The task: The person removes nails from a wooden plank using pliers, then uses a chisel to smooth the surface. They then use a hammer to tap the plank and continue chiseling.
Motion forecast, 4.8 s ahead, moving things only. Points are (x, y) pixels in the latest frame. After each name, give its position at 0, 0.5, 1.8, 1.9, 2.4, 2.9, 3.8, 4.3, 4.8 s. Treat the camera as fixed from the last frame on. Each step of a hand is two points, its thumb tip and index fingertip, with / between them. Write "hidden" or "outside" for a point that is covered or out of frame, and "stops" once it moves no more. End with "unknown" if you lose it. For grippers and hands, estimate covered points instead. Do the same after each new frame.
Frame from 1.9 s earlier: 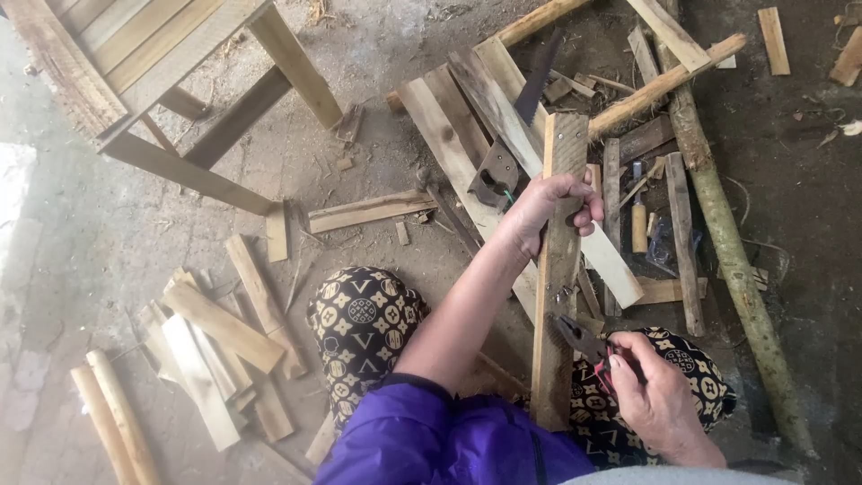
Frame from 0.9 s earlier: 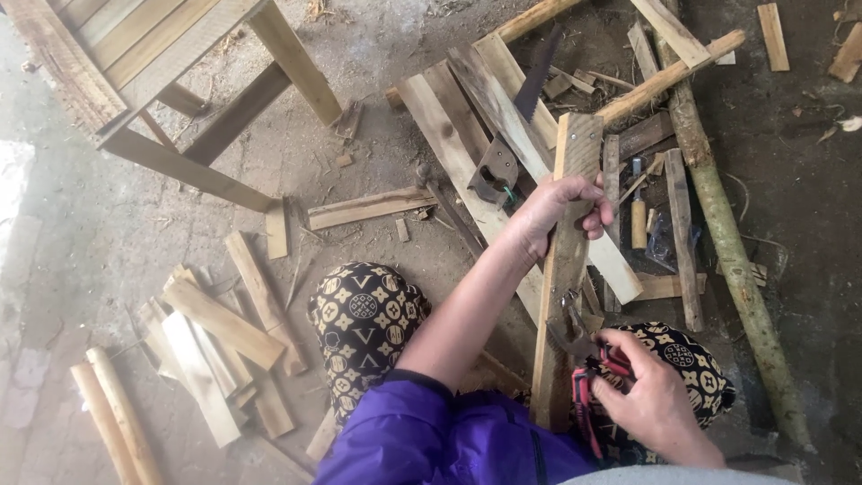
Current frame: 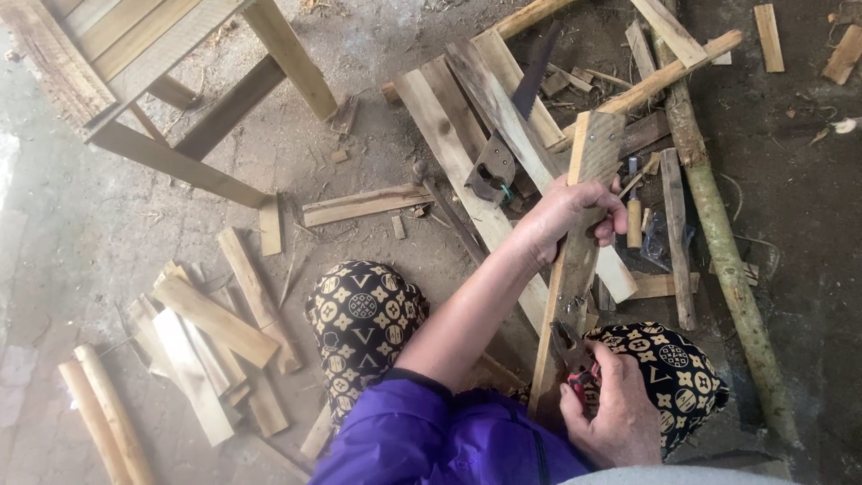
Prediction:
wooden plank with nails: (575, 263) (574, 263) (562, 260) (562, 261) (556, 263) (558, 263) (535, 236) (548, 231) (532, 224)
red and black pliers: (582, 369) (590, 369) (595, 353) (594, 354) (592, 349) (593, 366) (604, 349) (598, 367) (606, 352)
left hand: (609, 204)/(614, 189) (609, 203)/(613, 196) (585, 211)/(595, 190) (582, 214)/(593, 190) (573, 211)/(586, 198) (594, 172)/(607, 129) (547, 143)/(560, 107) (560, 148)/(548, 93) (504, 140)/(481, 88)
right hand: (570, 393)/(597, 340) (571, 384)/(600, 340) (599, 360)/(600, 339) (598, 359)/(598, 340) (594, 362)/(592, 328) (593, 364)/(596, 353) (582, 370)/(580, 364) (570, 386)/(588, 366) (618, 367)/(601, 351)

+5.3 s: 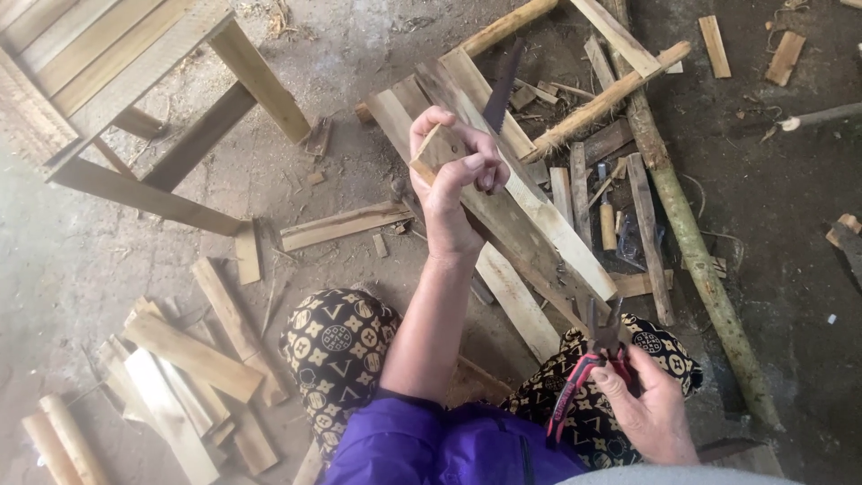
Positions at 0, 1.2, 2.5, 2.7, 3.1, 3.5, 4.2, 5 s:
wooden plank with nails: (515, 232) (538, 256) (559, 267) (533, 246) (540, 247) (533, 244) stops
red and black pliers: (601, 354) (575, 369) (584, 389) (606, 405) (580, 377) (586, 367) (579, 387) (573, 381)
left hand: (475, 164)/(446, 117) (514, 205)/(480, 149) (541, 237)/(515, 173) (495, 179)/(479, 122) (510, 188)/(487, 128) (506, 192)/(482, 131) (497, 184)/(472, 127) (491, 171)/(469, 114)
right hand: (602, 373)/(597, 361) (559, 382)/(559, 383) (567, 407)/(578, 404) (566, 437)/(584, 424) (585, 386)/(570, 377) (568, 389)/(567, 388) (565, 414)/(579, 378) (565, 413)/(567, 377)

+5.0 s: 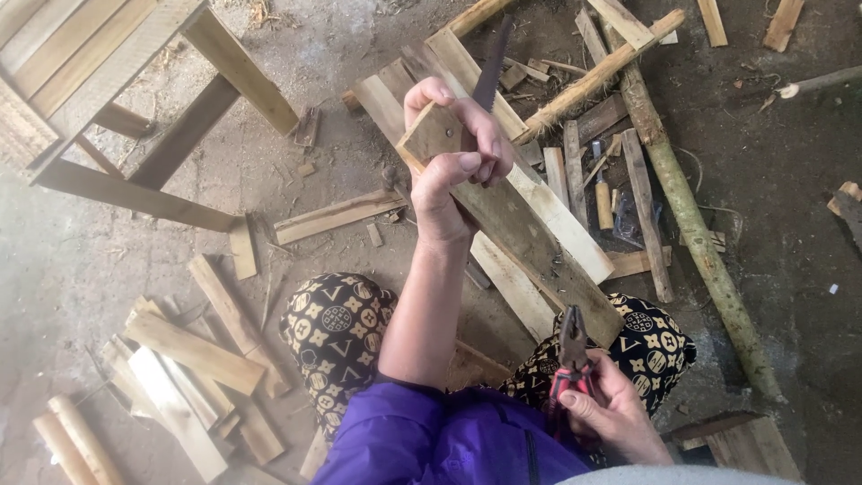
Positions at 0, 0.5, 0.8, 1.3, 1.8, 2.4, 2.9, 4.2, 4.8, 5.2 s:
wooden plank with nails: (512, 226) (515, 220) (511, 224) (515, 238) (535, 242) (541, 235) (565, 244) (566, 265) (537, 246) (555, 262)
red and black pliers: (572, 366) (573, 364) (560, 351) (550, 355) (555, 351) (559, 352) (578, 358) (619, 299) (576, 318) (575, 330)
left hand: (470, 155)/(443, 96) (478, 151)/(455, 90) (480, 160)/(455, 98) (476, 193)/(455, 125) (494, 201)/(471, 131) (515, 190)/(488, 118) (572, 189)/(559, 111) (537, 221)/(553, 196) (516, 309)/(537, 250) (518, 335)/(537, 269)
right hand: (565, 399)/(567, 363) (557, 393)/(565, 379) (546, 384)/(547, 367) (537, 390)/(541, 372) (525, 374)/(539, 372) (534, 374)/(548, 372) (548, 378)/(563, 378) (584, 315)/(591, 308) (577, 338)/(571, 317) (579, 357)/(576, 344)

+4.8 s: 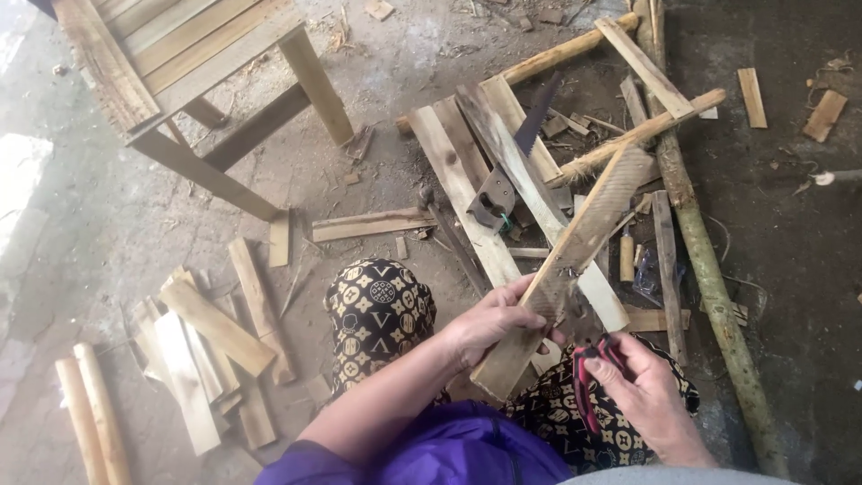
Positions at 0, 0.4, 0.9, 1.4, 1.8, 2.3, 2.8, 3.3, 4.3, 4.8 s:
wooden plank with nails: (564, 272) (580, 289) (596, 293) (587, 292) (588, 301) (575, 304) (572, 315) (576, 319) (564, 282) (564, 284)
red and black pliers: (591, 350) (588, 362) (583, 363) (578, 364) (584, 365) (590, 354) (597, 359) (598, 364) (586, 355) (583, 352)
left hand: (536, 326)/(564, 277) (535, 349)/(561, 294) (544, 342)/(553, 331) (540, 341)/(549, 330) (541, 349)/(543, 343) (537, 377)/(547, 338) (529, 382)/(546, 342) (531, 382)/(549, 343) (525, 357)/(541, 310) (524, 361)/(537, 307)
right hand: (590, 368)/(586, 349) (588, 389)/(586, 377) (590, 383)/(594, 356) (570, 391)/(596, 336) (590, 377)/(596, 328) (606, 357)/(608, 339) (608, 376)/(607, 359) (606, 389)/(600, 361) (585, 374)/(592, 350) (578, 374)/(588, 351)

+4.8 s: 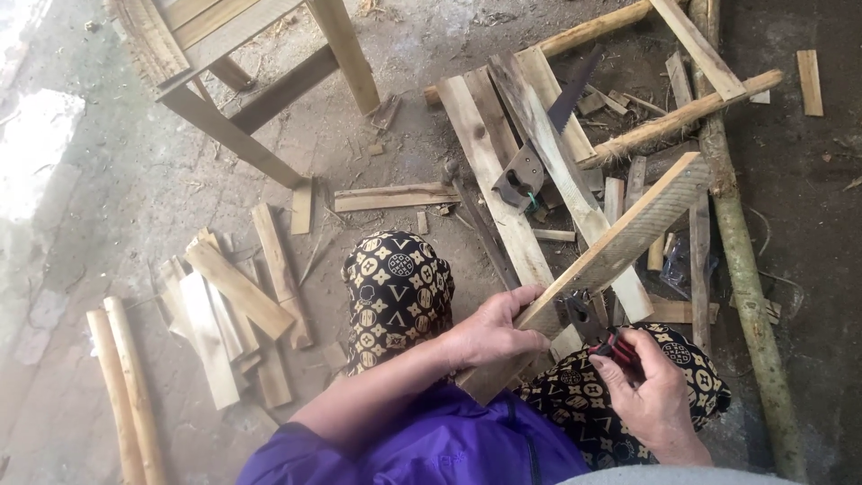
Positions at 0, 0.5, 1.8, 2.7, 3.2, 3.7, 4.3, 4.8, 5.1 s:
wooden plank with nails: (589, 272) (590, 276) (589, 286) (581, 284) (587, 293) (593, 299) (583, 271) (552, 221) (569, 230)
red and black pliers: (602, 344) (601, 346) (575, 362) (576, 357) (599, 356) (602, 362) (595, 356) (580, 350) (582, 345)
left hand: (542, 347)/(558, 294) (542, 345)/(560, 304) (547, 354)/(552, 322) (547, 349)/(553, 315) (544, 366)/(566, 309) (530, 365)/(569, 318) (536, 350)/(567, 303) (529, 334)/(544, 262) (539, 330)/(551, 284)
right hand: (595, 365)/(608, 342) (600, 370)/(601, 345) (549, 401)/(590, 359) (564, 382)/(583, 357) (603, 373)/(603, 359) (605, 386)/(595, 357) (593, 381)/(583, 364) (585, 367)/(577, 348) (574, 357)/(584, 330)

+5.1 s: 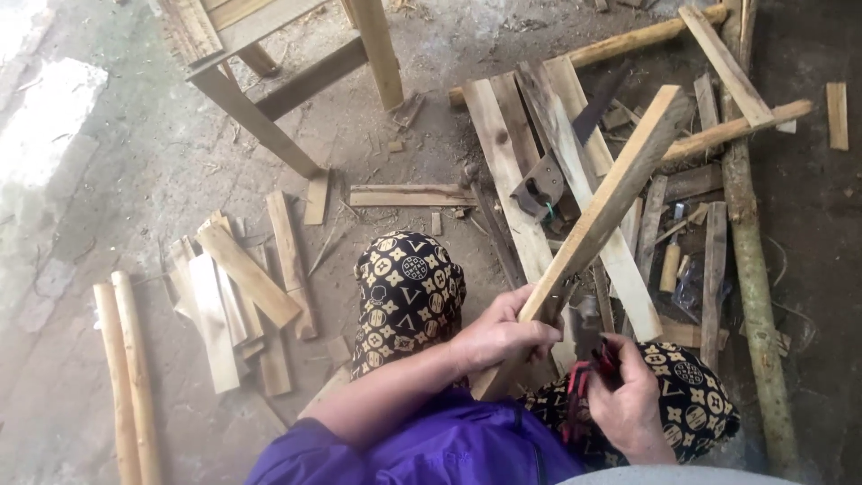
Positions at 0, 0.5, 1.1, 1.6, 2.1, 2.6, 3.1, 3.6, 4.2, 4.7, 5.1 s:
wooden plank with nails: (590, 240) (591, 239) (585, 242) (591, 244) (588, 262) (571, 247) (580, 240) (607, 266) (600, 269) (590, 258) (594, 254)
red and black pliers: (591, 356) (573, 352) (569, 347) (575, 345) (597, 326) (616, 282) (614, 323) (607, 355) (594, 357) (584, 347) (585, 353)
left hand: (552, 337)/(567, 293) (556, 347)/(564, 285) (556, 351)/(561, 286) (559, 338)/(563, 294) (578, 318)/(572, 315) (597, 271)/(587, 278) (575, 318)/(572, 298) (592, 336)/(590, 328) (581, 342)/(587, 326) (579, 344)/(582, 321) (579, 348)/(576, 319)
right hand: (581, 367)/(594, 341) (576, 368)/(572, 347) (554, 376)/(570, 350) (557, 364)/(578, 347) (595, 322)/(610, 332) (609, 273)/(630, 286) (618, 338)/(609, 337) (587, 374)/(607, 356) (603, 373)/(609, 353) (590, 368)/(598, 345) (602, 370)/(602, 348)

